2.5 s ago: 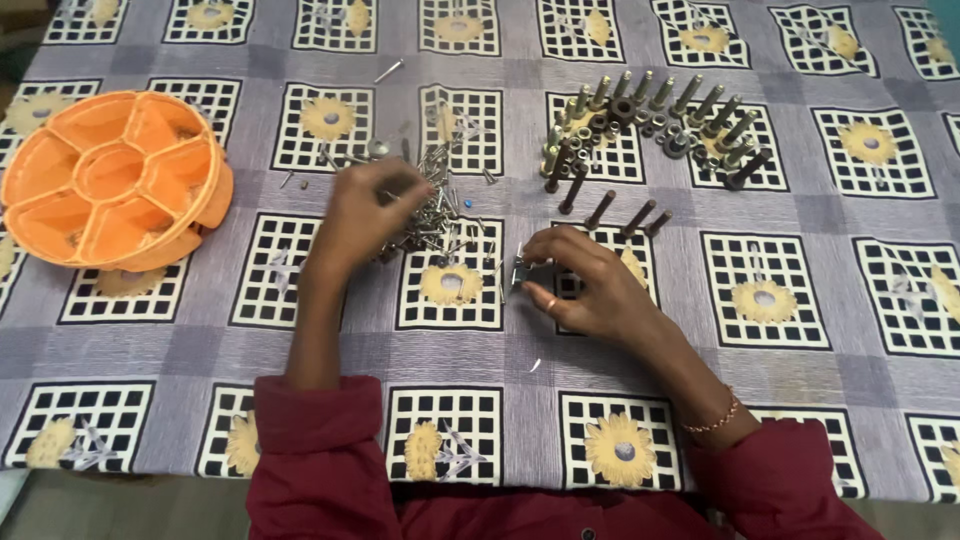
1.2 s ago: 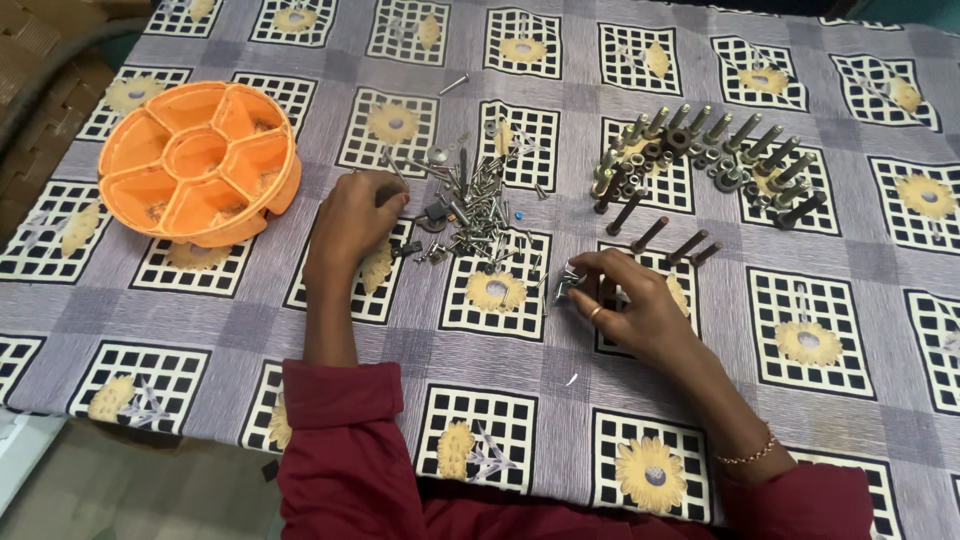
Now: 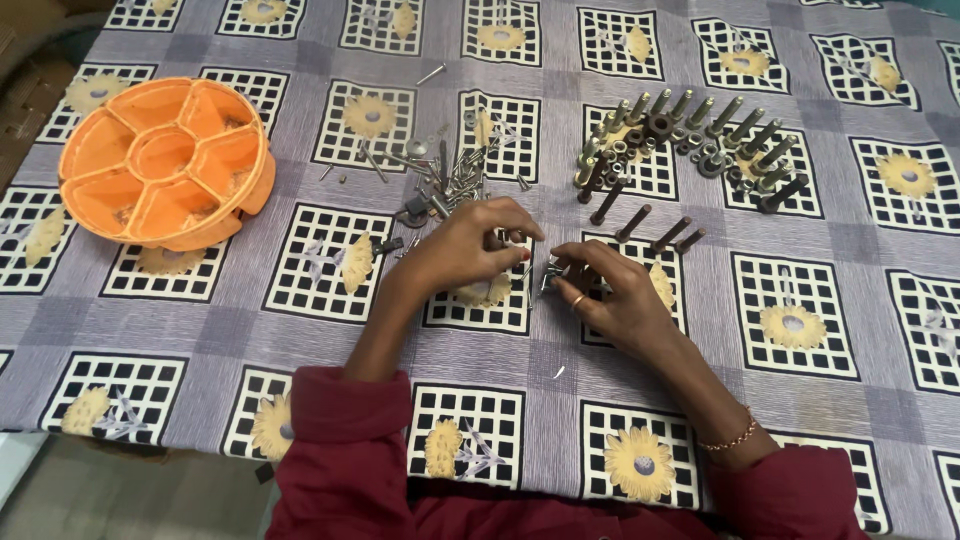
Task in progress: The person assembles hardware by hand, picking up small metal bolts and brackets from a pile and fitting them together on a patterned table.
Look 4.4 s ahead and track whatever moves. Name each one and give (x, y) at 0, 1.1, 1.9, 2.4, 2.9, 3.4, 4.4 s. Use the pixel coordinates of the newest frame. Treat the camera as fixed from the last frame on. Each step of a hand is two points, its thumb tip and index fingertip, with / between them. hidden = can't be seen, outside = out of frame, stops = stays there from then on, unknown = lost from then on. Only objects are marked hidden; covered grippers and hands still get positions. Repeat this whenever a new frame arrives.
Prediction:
silver metal bracket: (507, 240) (559, 250) (539, 269) (548, 266) (547, 268) (549, 268) (549, 260)
left hand: (525, 258)/(537, 242) (557, 266)/(573, 232) (532, 284)/(535, 268) (530, 281)/(536, 266) (536, 290)/(535, 275) (540, 283)/(544, 276) (539, 270)/(548, 260)
right hand: (558, 288)/(553, 256) (578, 273)/(582, 229) (563, 291)/(557, 276) (564, 290)/(562, 277) (561, 289)/(560, 281) (564, 291)/(559, 275) (570, 281)/(559, 269)

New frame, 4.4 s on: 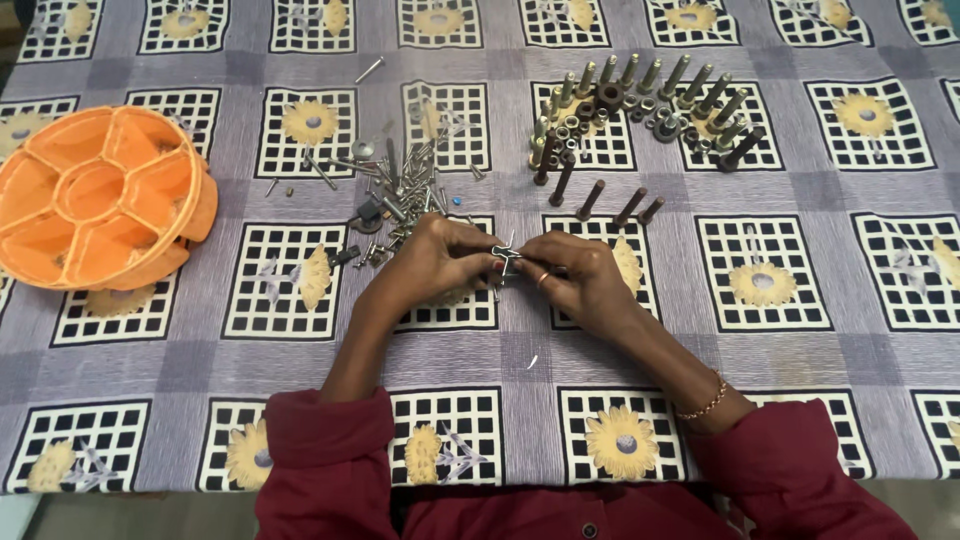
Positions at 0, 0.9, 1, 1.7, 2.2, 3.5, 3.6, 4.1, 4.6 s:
silver metal bracket: (504, 251) (504, 255) (505, 254) (508, 253) (505, 249) (515, 243) stops
left hand: (495, 262)/(503, 251) (496, 268)/(502, 259) (497, 269)/(505, 257) (500, 259)/(512, 254) (498, 258)/(506, 255) (509, 250)/(519, 241) (510, 249)/(520, 239) (511, 254)/(524, 246) (508, 251)/(521, 237)
right hand: (527, 269)/(514, 258) (528, 269)/(515, 258) (529, 269)/(515, 258) (526, 269)/(514, 260) (527, 264)/(518, 252) (535, 261)/(524, 249) (534, 261)/(525, 249) (538, 256)/(526, 248) (532, 260)/(528, 242)

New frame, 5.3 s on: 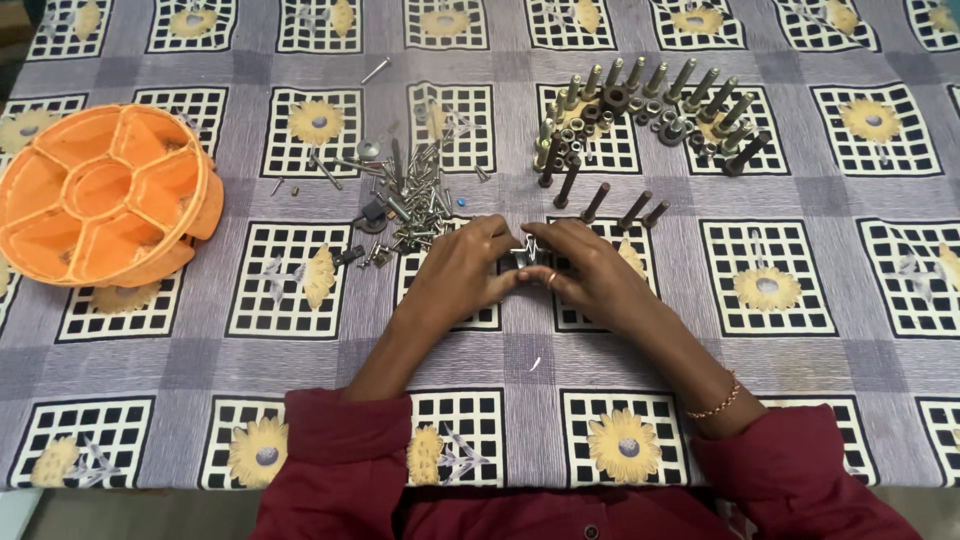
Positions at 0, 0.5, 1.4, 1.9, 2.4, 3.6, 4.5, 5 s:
silver metal bracket: (530, 253) (533, 251) (529, 251) (536, 277) (516, 263) (525, 276) (539, 299) (539, 299)
silver metal bracket: (521, 255) (524, 252) (520, 253) (518, 270) (509, 246) (506, 268) (510, 271) (514, 256)
left hand: (524, 282)/(514, 244) (527, 270)/(514, 249) (520, 273)/(508, 254) (520, 311)/(518, 250) (494, 258)/(496, 235) (502, 284)/(499, 257) (498, 270)/(505, 263) (496, 252)/(502, 250)
right hand: (529, 281)/(525, 227) (534, 272)/(542, 246) (532, 272)/(535, 245) (581, 272)/(539, 252) (532, 287)/(526, 263) (523, 281)/(517, 248) (532, 268)/(521, 266) (537, 258)/(530, 245)

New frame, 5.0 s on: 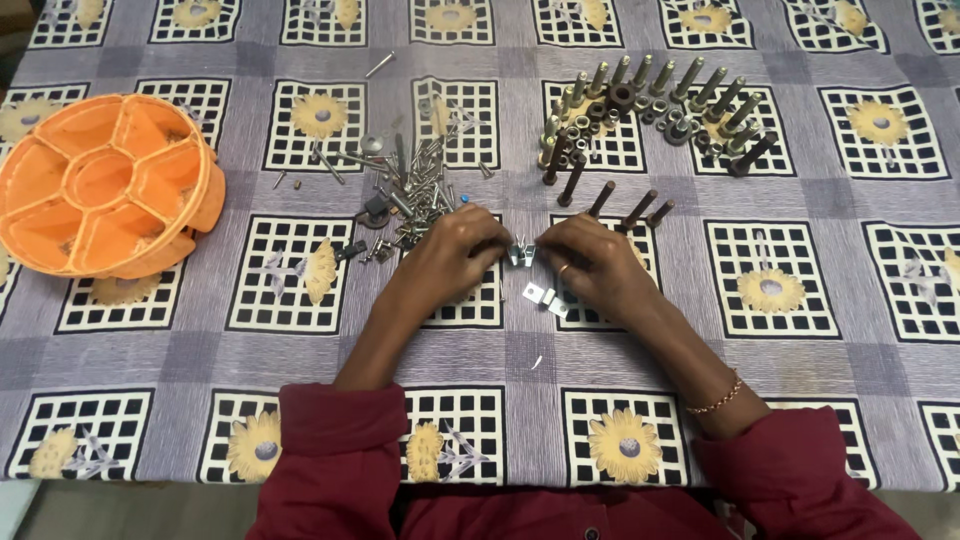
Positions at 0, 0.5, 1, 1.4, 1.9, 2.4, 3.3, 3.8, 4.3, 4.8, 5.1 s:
silver metal bracket: (546, 299) (546, 299) (546, 299) (547, 291) (557, 265) (569, 248) (562, 260) (559, 285) stops
silver metal bracket: (521, 253) (523, 253) (513, 228) (504, 233) (511, 251) (525, 252) stops
left hand: (502, 250)/(508, 248) (498, 256)/(504, 255) (496, 227)/(499, 218) (513, 239)/(513, 231) (510, 294)/(507, 233) (527, 283)/(509, 247) (521, 277)/(515, 244) (385, 199)/(389, 180) (400, 221)/(402, 204) (450, 217)/(434, 199) (423, 203)/(424, 201)
right hand: (544, 257)/(537, 243) (549, 257)/(541, 246) (546, 259)/(550, 252) (546, 313)/(536, 288) (561, 282)/(548, 260) (575, 264)/(564, 234) (567, 278)/(553, 255) (582, 297)/(541, 228) (553, 299)/(540, 243) (554, 308)/(542, 253) (553, 306)/(539, 250)

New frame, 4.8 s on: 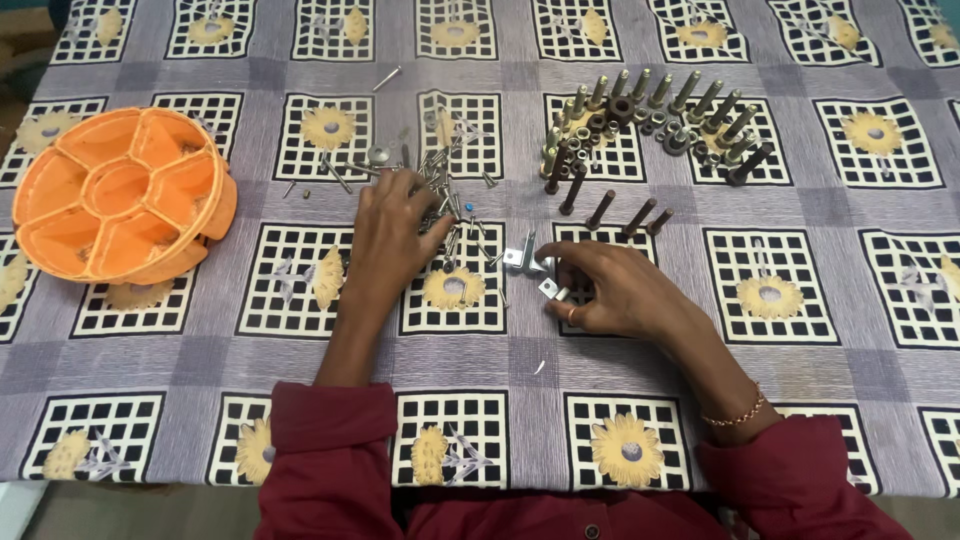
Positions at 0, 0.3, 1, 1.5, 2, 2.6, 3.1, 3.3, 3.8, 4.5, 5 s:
short silver screw: hidden hidden (452, 217) (499, 238) (477, 221) hidden hidden hidden hidden hidden hidden
left hand: (450, 223)/(435, 205) (424, 210)/(424, 207) (451, 230)/(457, 221) (506, 252)/(502, 246) (487, 236)/(476, 232) (433, 214)/(438, 188) (443, 238)/(445, 210) (445, 238)/(448, 199) (477, 236)/(489, 191) (509, 245)/(515, 231) (359, 171)/(356, 165)

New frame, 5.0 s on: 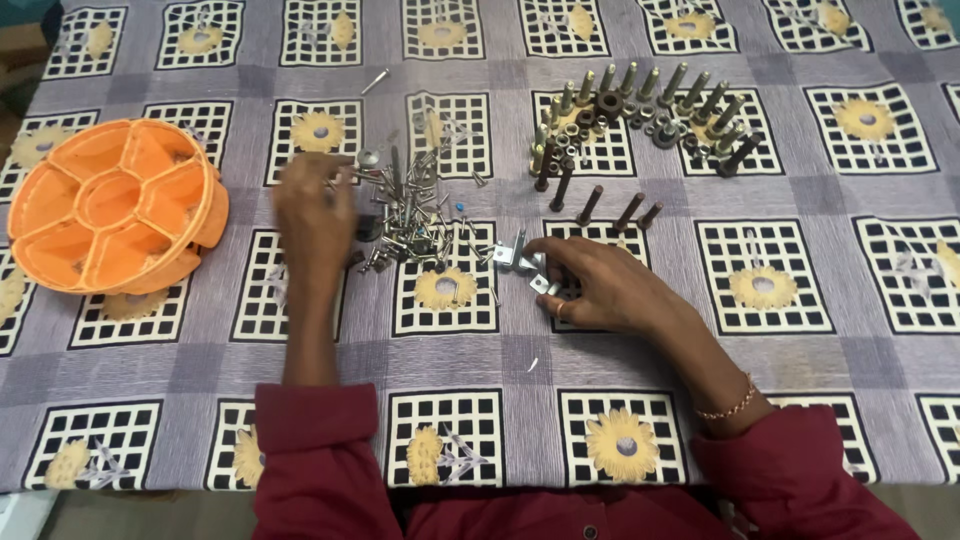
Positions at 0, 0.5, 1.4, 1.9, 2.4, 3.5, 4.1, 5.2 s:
silver metal bracket: (516, 255) (516, 255) (521, 265) (521, 254) (523, 254) (524, 231) (530, 243) (535, 246)
long thin silver bolt: (375, 79) (377, 77) (539, 245) (548, 248) (543, 254) (542, 229) (544, 233) hidden
left hand: (348, 173)/(345, 168) (362, 89)/(360, 70) (530, 251)/(536, 247) (520, 258)/(514, 227) (535, 285)/(529, 229) (521, 231)/(521, 222) (524, 232)/(532, 225) (528, 239)/(527, 236)
right hand: (542, 305)/(524, 253) (539, 297)/(524, 247) (553, 261)/(546, 247) (552, 264)/(546, 249) (551, 269)/(548, 259) (565, 243)/(563, 235) (556, 250)/(556, 245) (535, 257)/(530, 226)

